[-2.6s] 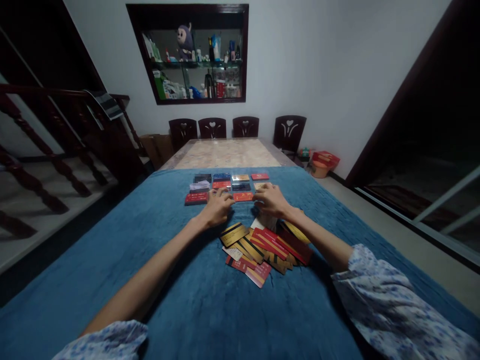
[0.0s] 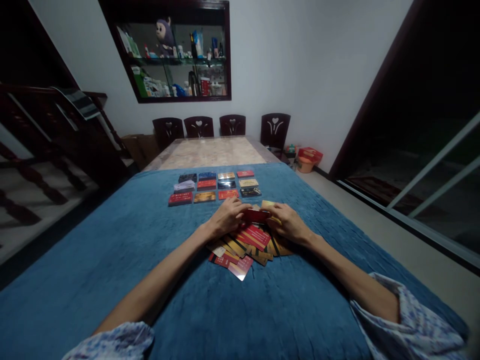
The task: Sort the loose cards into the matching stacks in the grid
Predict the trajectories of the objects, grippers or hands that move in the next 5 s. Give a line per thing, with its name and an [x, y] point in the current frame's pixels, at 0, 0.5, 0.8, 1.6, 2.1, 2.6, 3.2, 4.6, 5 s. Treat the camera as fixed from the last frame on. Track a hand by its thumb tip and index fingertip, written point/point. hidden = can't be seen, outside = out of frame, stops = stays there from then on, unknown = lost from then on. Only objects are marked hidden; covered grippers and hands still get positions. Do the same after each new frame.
red card with gold lettering: [256, 215] [254, 212] [253, 210] [247, 209] [236, 202] [220, 190] [208, 181] [204, 183] [204, 182]
left hand: [241, 214]/[251, 209] [238, 215]/[248, 208] [236, 212]/[248, 204] [233, 217]/[243, 202] [226, 211]/[232, 198] [213, 198]/[217, 188] [200, 188]/[204, 182] [195, 193]/[202, 190] [195, 192]/[203, 187]
right hand: [269, 218]/[258, 209] [267, 215]/[256, 208] [263, 217]/[255, 204] [256, 215]/[253, 202] [245, 210]/[244, 197] [230, 196]/[230, 188] [217, 187]/[217, 181] [216, 191]/[214, 185] [216, 191]/[213, 184]

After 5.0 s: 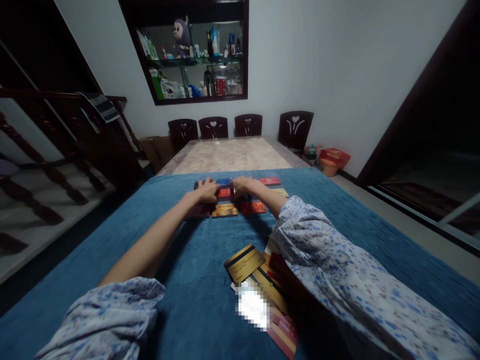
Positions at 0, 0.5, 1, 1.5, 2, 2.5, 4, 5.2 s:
black card with gold markings: [289, 239] [289, 239] [289, 239] [289, 239] [288, 242] [289, 239] [278, 222] [287, 202]
left hand: [212, 201]/[221, 195] [221, 197]/[230, 190] [244, 213]/[252, 209] [268, 233]/[271, 235] [270, 241]/[270, 247] [279, 242]/[272, 244] [257, 227]/[269, 212] [270, 212]/[271, 194]
right hand: [237, 200]/[232, 192] [245, 190]/[241, 188] [267, 204]/[265, 208] [293, 232]/[287, 229] [296, 243]/[282, 230] [295, 239]/[286, 236] [287, 225]/[276, 209] [293, 208]/[287, 191]

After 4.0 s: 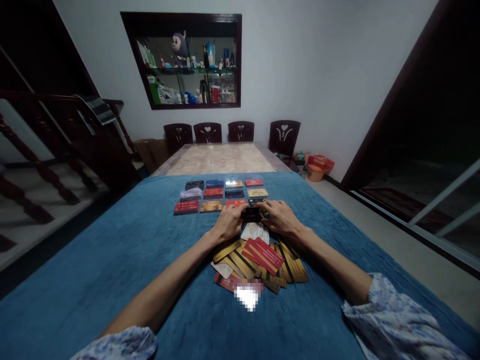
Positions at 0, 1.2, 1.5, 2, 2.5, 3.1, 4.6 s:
black card with gold markings: [253, 214] [260, 198] [261, 196] [260, 200] [261, 200] [260, 201] [264, 201]
left hand: [239, 221]/[249, 208] [249, 207]/[251, 192] [252, 205]/[253, 195] [252, 207]/[255, 199] [251, 208]/[255, 201] [252, 209]/[255, 203] [254, 209]/[264, 205]
right hand: [264, 219]/[256, 206] [269, 205]/[265, 190] [271, 202]/[264, 190] [270, 206]/[264, 197] [269, 208]/[264, 200] [269, 207]/[264, 202] [275, 198]/[271, 199]

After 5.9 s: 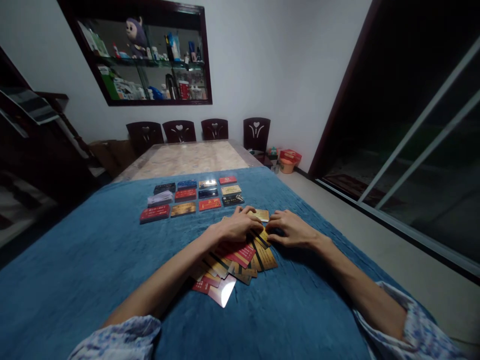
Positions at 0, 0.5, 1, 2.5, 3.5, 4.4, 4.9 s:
gold card with black stripe: [264, 235] [264, 229] [263, 220] [261, 216] [223, 212] [181, 208] [180, 210]
left hand: [247, 234]/[262, 235] [254, 226]/[257, 231] [250, 219]/[260, 213] [250, 223]/[256, 210] [215, 220]/[219, 207] [175, 216]/[183, 205] [174, 219]/[181, 211]
right hand: [268, 236]/[268, 237] [271, 235]/[268, 233] [276, 225]/[266, 217] [270, 223]/[265, 207] [233, 219]/[234, 207] [193, 216]/[195, 206] [192, 217]/[194, 209]

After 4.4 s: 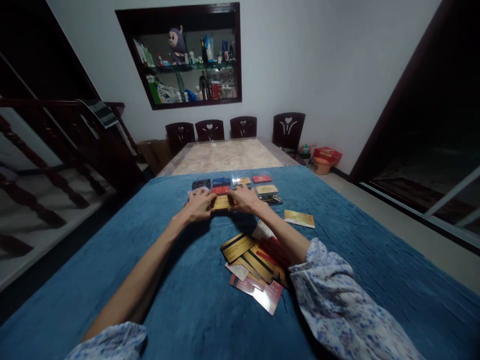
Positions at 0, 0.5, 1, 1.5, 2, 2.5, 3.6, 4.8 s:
red card with gold lettering: [277, 251] [277, 251] [277, 251] [277, 251] [277, 251] [277, 251] [281, 248] [269, 231]
left hand: [212, 210]/[218, 199] [210, 212]/[216, 205] [209, 212]/[216, 205] [210, 213]/[217, 206] [211, 209]/[219, 201] [229, 207]/[237, 204] [271, 257]/[278, 253] [264, 238]/[265, 240]
right hand: [229, 211]/[230, 201] [228, 212]/[229, 205] [229, 211]/[227, 205] [228, 211]/[227, 205] [227, 203]/[225, 198] [251, 196]/[250, 200] [284, 225]/[283, 228] [279, 240]/[275, 235]

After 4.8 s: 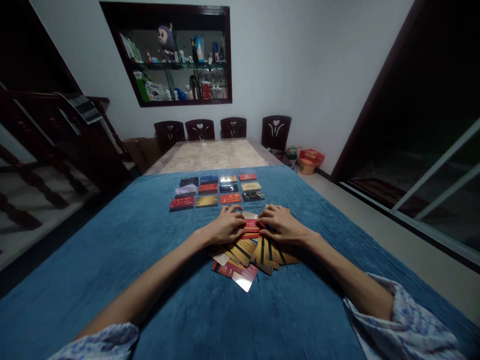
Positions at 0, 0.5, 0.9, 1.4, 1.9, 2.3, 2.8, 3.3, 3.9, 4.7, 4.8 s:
red card with gold lettering: [251, 225] [251, 223] [252, 214] [253, 212] [252, 209] [250, 206] [244, 206] [232, 202] [215, 191] [210, 188] [210, 187]
left hand: [245, 230]/[247, 232] [243, 219]/[245, 223] [245, 216]/[250, 213] [239, 213]/[248, 205] [239, 211]/[248, 203] [239, 213]/[247, 199] [233, 214]/[238, 197] [222, 211]/[225, 196] [208, 198]/[210, 189] [199, 193]/[205, 188] [200, 193]/[205, 189]
right hand: [259, 232]/[256, 227] [258, 219]/[257, 221] [265, 211]/[258, 210] [265, 218]/[256, 207] [261, 216]/[255, 203] [261, 212]/[255, 198] [252, 211]/[248, 197] [241, 208]/[236, 196] [223, 197]/[222, 188] [215, 193]/[215, 186] [216, 193]/[216, 187]

